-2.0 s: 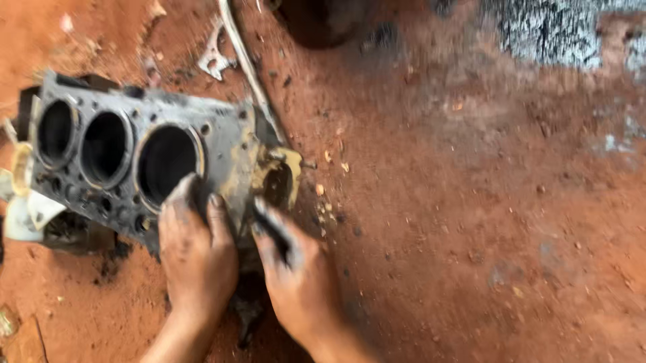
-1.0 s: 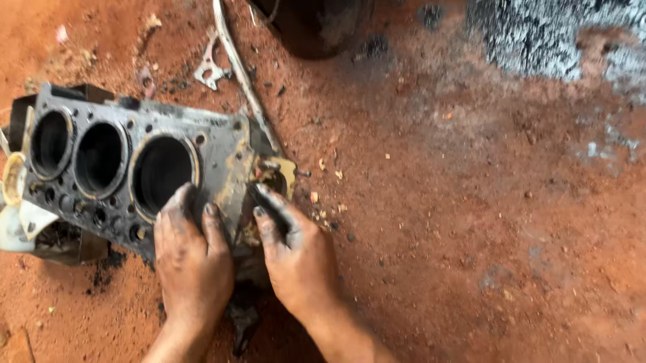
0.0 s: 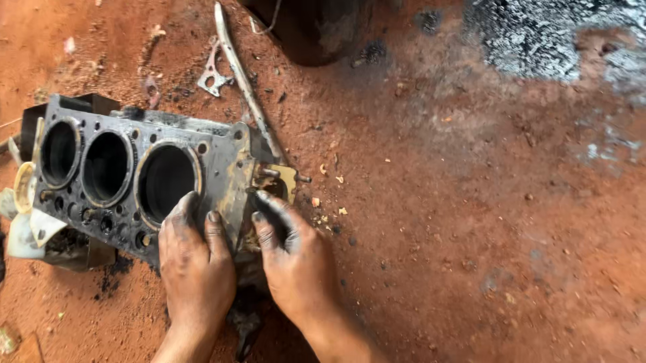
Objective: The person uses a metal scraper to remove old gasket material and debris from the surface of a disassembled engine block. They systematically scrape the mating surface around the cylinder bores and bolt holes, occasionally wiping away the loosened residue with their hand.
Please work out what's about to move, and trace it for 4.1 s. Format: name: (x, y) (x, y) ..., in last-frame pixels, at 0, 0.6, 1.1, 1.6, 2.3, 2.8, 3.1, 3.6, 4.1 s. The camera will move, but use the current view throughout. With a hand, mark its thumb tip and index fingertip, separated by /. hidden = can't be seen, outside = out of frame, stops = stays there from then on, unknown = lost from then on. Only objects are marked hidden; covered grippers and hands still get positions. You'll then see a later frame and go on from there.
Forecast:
flat dark metal scraper blade: (278, 226) (273, 222) (273, 219) (287, 229) (277, 248) (282, 230) (281, 226) (289, 248) (288, 232)
right hand: (260, 235)/(261, 210) (252, 212)/(259, 197) (255, 219)/(262, 203) (268, 221)/(270, 209) (261, 228)/(263, 214) (266, 225)/(267, 212) (271, 217)/(274, 208) (278, 245)/(281, 232) (274, 228)/(270, 221)

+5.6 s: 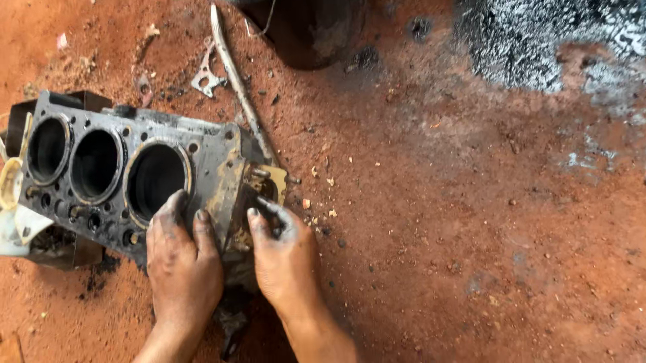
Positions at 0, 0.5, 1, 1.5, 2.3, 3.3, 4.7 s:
flat dark metal scraper blade: (273, 222) (274, 229) (273, 219) (268, 221) (271, 213) (273, 218) (298, 190)
right hand: (251, 217)/(253, 209) (258, 205)/(262, 203) (261, 203)/(267, 200) (255, 208)/(261, 204) (256, 199)/(259, 196) (259, 198)/(262, 191) (269, 173)/(268, 173)

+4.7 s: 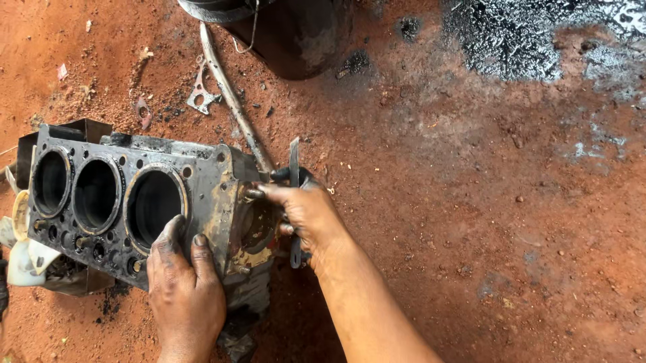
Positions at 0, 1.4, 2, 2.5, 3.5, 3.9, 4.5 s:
flat dark metal scraper blade: (295, 202) (295, 182) (291, 181) (343, 211) (268, 251) (268, 231) (268, 231)
right hand: (264, 187)/(263, 186) (275, 189)/(273, 192) (276, 181)/(273, 189) (334, 204)/(340, 198) (246, 240)/(248, 224) (247, 229)/(248, 216) (248, 231)/(248, 226)

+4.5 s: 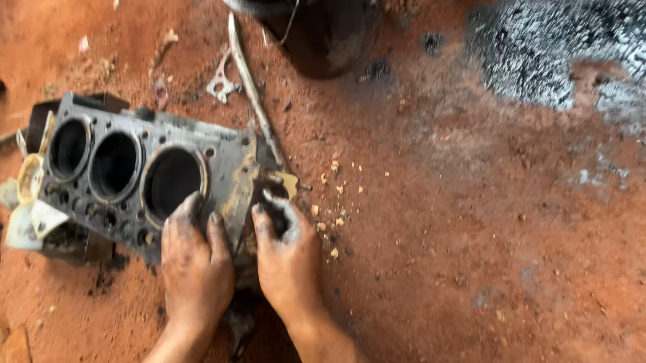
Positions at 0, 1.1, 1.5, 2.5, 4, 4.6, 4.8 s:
flat dark metal scraper blade: (278, 220) (317, 201) (314, 204) (314, 201) (308, 202) (318, 197) (312, 198)
left hand: (212, 221)/(193, 200) (205, 234)/(183, 214) (194, 243)/(171, 226) (177, 248)/(159, 225) (189, 246)/(165, 226) (196, 245)/(173, 226) (196, 238)/(171, 221)
right hand: (259, 218)/(258, 213) (312, 219)/(301, 187) (304, 218)/(300, 189) (307, 222)/(300, 188) (315, 219)/(297, 192) (310, 204)/(308, 169) (313, 211)/(307, 179)

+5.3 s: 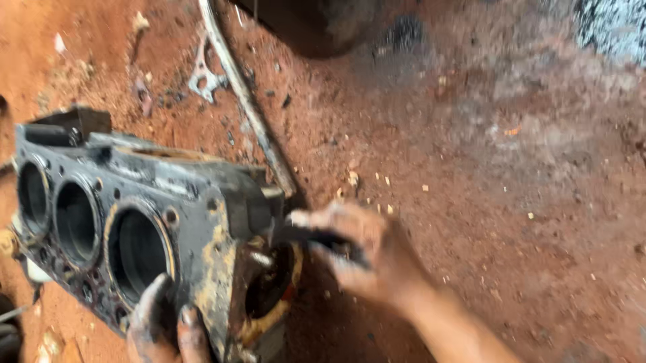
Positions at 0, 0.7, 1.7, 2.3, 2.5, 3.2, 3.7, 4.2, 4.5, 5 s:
flat dark metal scraper blade: (323, 241) (288, 254) (306, 240) (315, 207) (310, 206) (300, 302) (279, 299) (290, 272) (287, 277) (286, 272)
right hand: (309, 258)/(297, 232) (286, 265)/(276, 243) (308, 260)/(295, 225) (296, 238)/(259, 227) (278, 233)/(244, 237) (287, 303)/(289, 259) (256, 298)/(269, 276) (271, 286)/(274, 266) (264, 281)/(272, 260) (268, 285)/(273, 273)

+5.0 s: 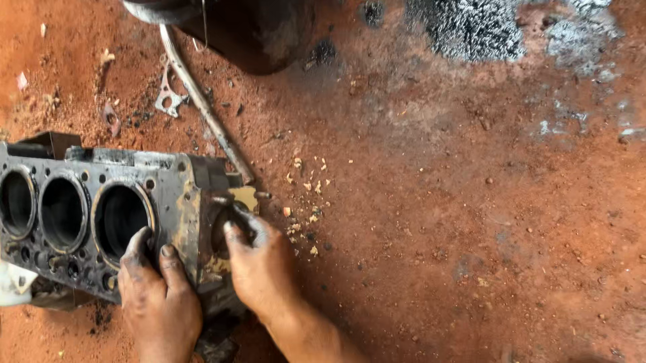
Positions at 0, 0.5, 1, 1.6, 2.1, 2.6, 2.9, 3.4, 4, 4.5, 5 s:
flat dark metal scraper blade: (243, 225) (248, 224) (240, 281) (249, 302) (269, 281) (260, 213) (233, 187) (231, 187) (289, 196) (295, 201) (302, 204)
left hand: (166, 253)/(140, 236) (165, 251)/(142, 232) (162, 255)/(138, 239) (163, 255)/(139, 236) (162, 253)/(139, 235) (162, 252)/(137, 231) (159, 247)/(131, 231) (156, 247)/(125, 231) (136, 242)/(104, 233) (204, 235)/(212, 234) (271, 204)/(293, 199)
right hand: (229, 231)/(232, 229) (234, 222)/(238, 213) (217, 241)/(222, 222) (237, 303)/(234, 288) (263, 251)/(259, 253) (265, 218)/(241, 191) (247, 172)/(219, 170) (232, 196)/(220, 177) (244, 208)/(242, 190) (260, 213)/(255, 196) (286, 210)/(293, 209)

